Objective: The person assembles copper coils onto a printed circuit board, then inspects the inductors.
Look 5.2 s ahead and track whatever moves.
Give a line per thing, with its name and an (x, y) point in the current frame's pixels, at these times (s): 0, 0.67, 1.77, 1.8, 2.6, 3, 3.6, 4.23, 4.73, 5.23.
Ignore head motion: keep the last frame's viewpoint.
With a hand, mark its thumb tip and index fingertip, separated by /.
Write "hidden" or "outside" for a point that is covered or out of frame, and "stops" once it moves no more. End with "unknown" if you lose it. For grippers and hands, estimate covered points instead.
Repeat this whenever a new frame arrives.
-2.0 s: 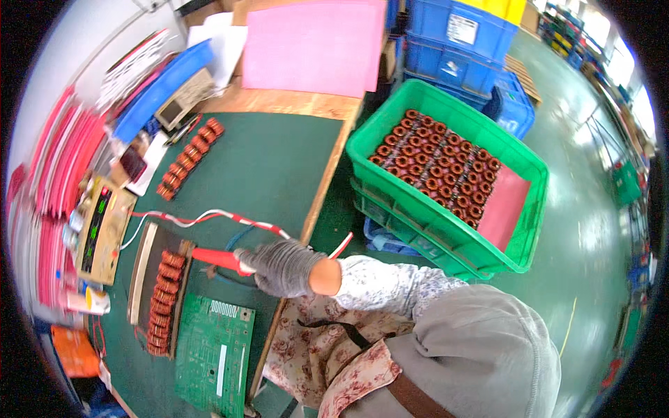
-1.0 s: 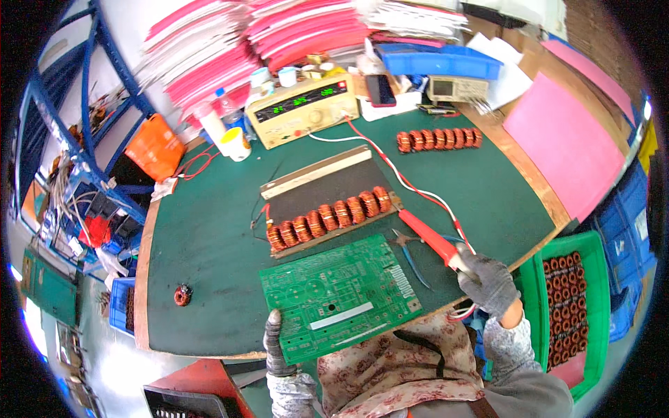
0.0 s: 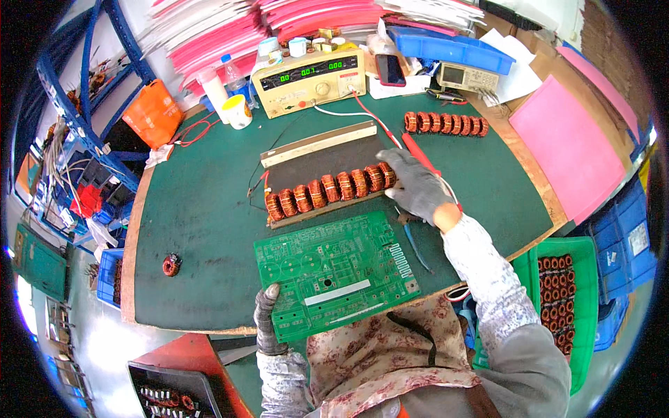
green printed circuit board: (334, 275) (334, 275) (333, 275) (335, 274) (340, 271) (336, 274) (332, 275) (335, 274) (333, 276) (299, 294)
toroidal copper coil: (387, 175) (408, 250) (450, 147) (453, 144) (433, 145) stops
toroidal copper coil: (374, 179) (374, 179) (374, 179) (374, 179) (386, 177) (406, 251) (391, 266) (461, 143) (444, 141) (444, 141)
left hand: (274, 286)/(290, 274) (273, 287)/(290, 274) (271, 288)/(287, 278) (271, 288)/(287, 277) (278, 286)/(291, 273) (276, 288)/(288, 276) (273, 288)/(287, 275) (271, 288)/(286, 275) (276, 293)/(286, 278) (223, 332)/(235, 302)
right hand: (395, 189)/(391, 157) (400, 251)/(402, 240) (441, 169)/(452, 138) (442, 161)/(451, 132) (380, 193)/(379, 165) (397, 256)/(399, 240) (385, 278)/(383, 247) (458, 154)/(458, 128) (444, 170)/(438, 146) (377, 241)/(360, 243)

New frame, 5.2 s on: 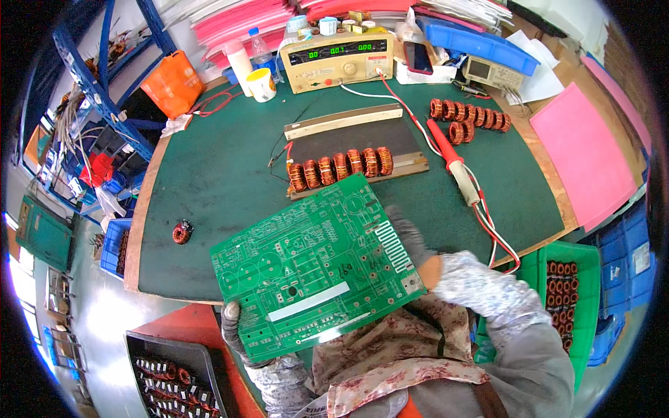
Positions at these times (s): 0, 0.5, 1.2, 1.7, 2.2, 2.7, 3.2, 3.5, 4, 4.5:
green printed circuit board: (314, 269) (331, 281) (353, 239) (350, 234) (345, 245) (349, 240) (354, 240) stops
toroidal copper coil: (385, 161) (381, 161) (428, 219) (428, 215) (408, 225) (444, 196) (476, 131) (474, 132) (479, 131) (479, 131)
toroidal copper coil: (370, 162) (370, 162) (370, 162) (370, 162) (370, 162) (370, 162) (370, 162) (370, 162) (399, 171) (426, 223)
left hand: (232, 305)/(246, 274) (248, 307)/(268, 275) (295, 253)/(299, 237) (290, 239)/(296, 226) (293, 257)/(303, 241) (290, 246)/(298, 231) (299, 249)/(305, 232) stops
right hand: (395, 221)/(379, 222) (375, 159)/(383, 133) (418, 218)/(417, 209) (416, 216)/(419, 207) (398, 230)/(403, 210) (433, 217)/(438, 180) (472, 142)/(475, 118) (471, 143)/(476, 115) (388, 184)/(392, 162) (414, 227)/(419, 216)

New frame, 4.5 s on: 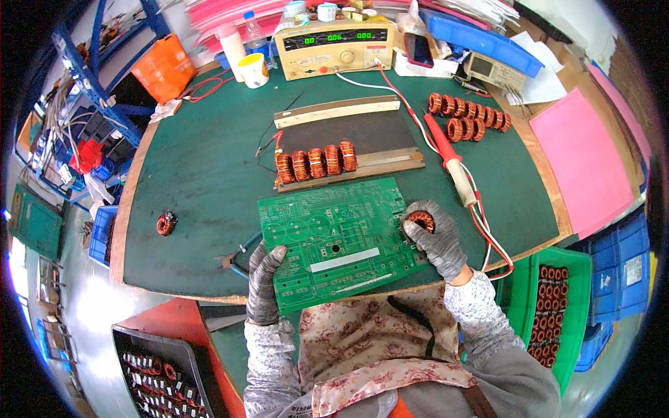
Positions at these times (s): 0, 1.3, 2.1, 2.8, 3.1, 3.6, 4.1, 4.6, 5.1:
toroidal copper coil: (419, 224) (482, 135) (490, 131) stops
toroidal copper coil: (348, 157) (348, 157) (372, 165) (405, 230) (406, 234) (505, 138) (502, 136) stops
toroidal copper coil: (332, 160) (332, 160) (332, 160) (332, 160) (332, 160) (332, 160) (332, 160) (391, 179) (415, 225)
right hand: (406, 227)/(411, 214) (476, 146)/(481, 123) (362, 182)/(366, 152) (397, 234)/(402, 214) (399, 257)/(399, 219) (499, 145)/(509, 128) (439, 151)/(442, 126) (384, 195)/(385, 175) (402, 230)/(405, 220)

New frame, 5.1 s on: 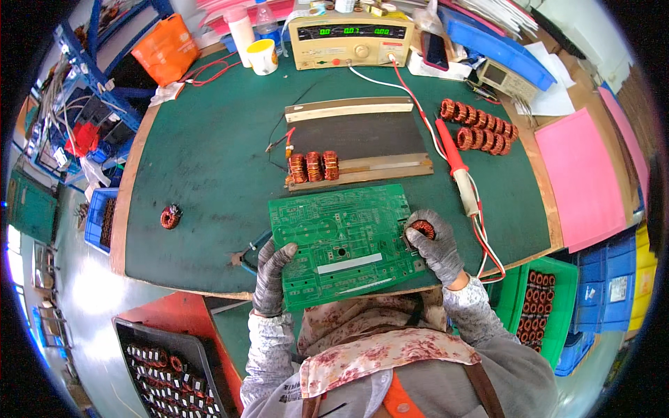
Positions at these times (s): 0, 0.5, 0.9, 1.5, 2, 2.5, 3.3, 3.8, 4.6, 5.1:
toroidal copper coil: (421, 232) (410, 242) (526, 161) (508, 146) stops
toroidal copper coil: (330, 165) (330, 165) (330, 165) (330, 165) (330, 165) (429, 226) (410, 241) (526, 157) (519, 151) (519, 151)
toroidal copper coil: (314, 166) (314, 166) (314, 166) (314, 166) (314, 166) (314, 166) (314, 166) (314, 166) (315, 168) (425, 220)
right hand: (407, 233)/(411, 224) (399, 261)/(403, 227) (516, 164)/(531, 151) (503, 155)/(512, 135) (335, 180)/(335, 140) (421, 225)/(420, 215) (397, 260)/(405, 222) (518, 159)/(531, 147) (317, 187)/(317, 151) (416, 217)/(415, 209)

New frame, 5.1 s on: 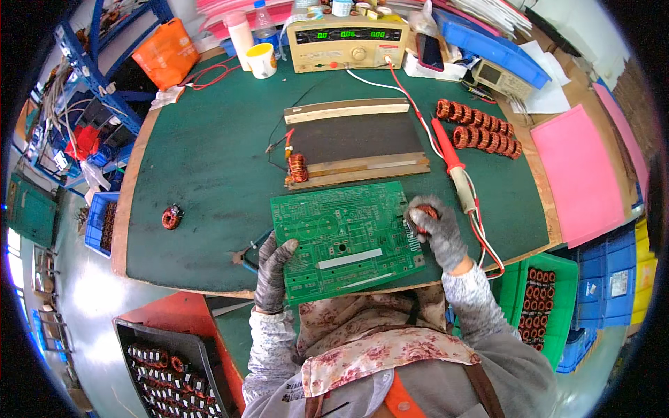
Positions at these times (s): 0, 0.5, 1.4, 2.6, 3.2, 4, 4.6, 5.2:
toroidal copper coil: (423, 217) (403, 239) (518, 155) (524, 156) stops
toroidal copper coil: (298, 167) (298, 167) (298, 167) (419, 227) (414, 231) (532, 173) (527, 163) (531, 164)
left hand: (294, 243)/(297, 225) (295, 245)/(297, 227) (289, 245)/(291, 228) (292, 243)/(295, 225) (295, 244)/(296, 226) (283, 257)/(271, 226) (268, 280)/(256, 259) (202, 341)/(183, 325)
right hand: (414, 216)/(414, 208) (395, 238)/(400, 222) (513, 160)/(521, 143) (405, 226)/(406, 220) (404, 228)/(409, 217) (516, 175)/(534, 162) (520, 170)/(527, 150) (463, 216)/(465, 190)

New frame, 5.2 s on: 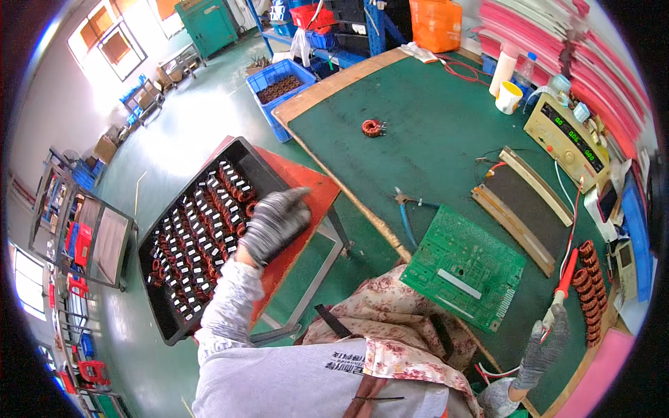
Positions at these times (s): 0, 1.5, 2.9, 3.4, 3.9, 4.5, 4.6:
toroidal copper coil: (253, 209) (346, 252) (490, 193) (490, 193) (490, 193) (487, 190) (488, 195)
left hand: (303, 217)/(305, 193) (352, 266)/(361, 226) (378, 140)/(381, 126) (256, 205)/(249, 181) (269, 205)/(272, 193) (384, 267)/(395, 252) (400, 277)/(411, 262)
right hand: (539, 324)/(557, 307) (387, 292)/(387, 257) (489, 212)/(510, 187) (485, 234)/(496, 213) (429, 251)/(432, 230) (490, 202)/(494, 181) (488, 201)/(493, 183)

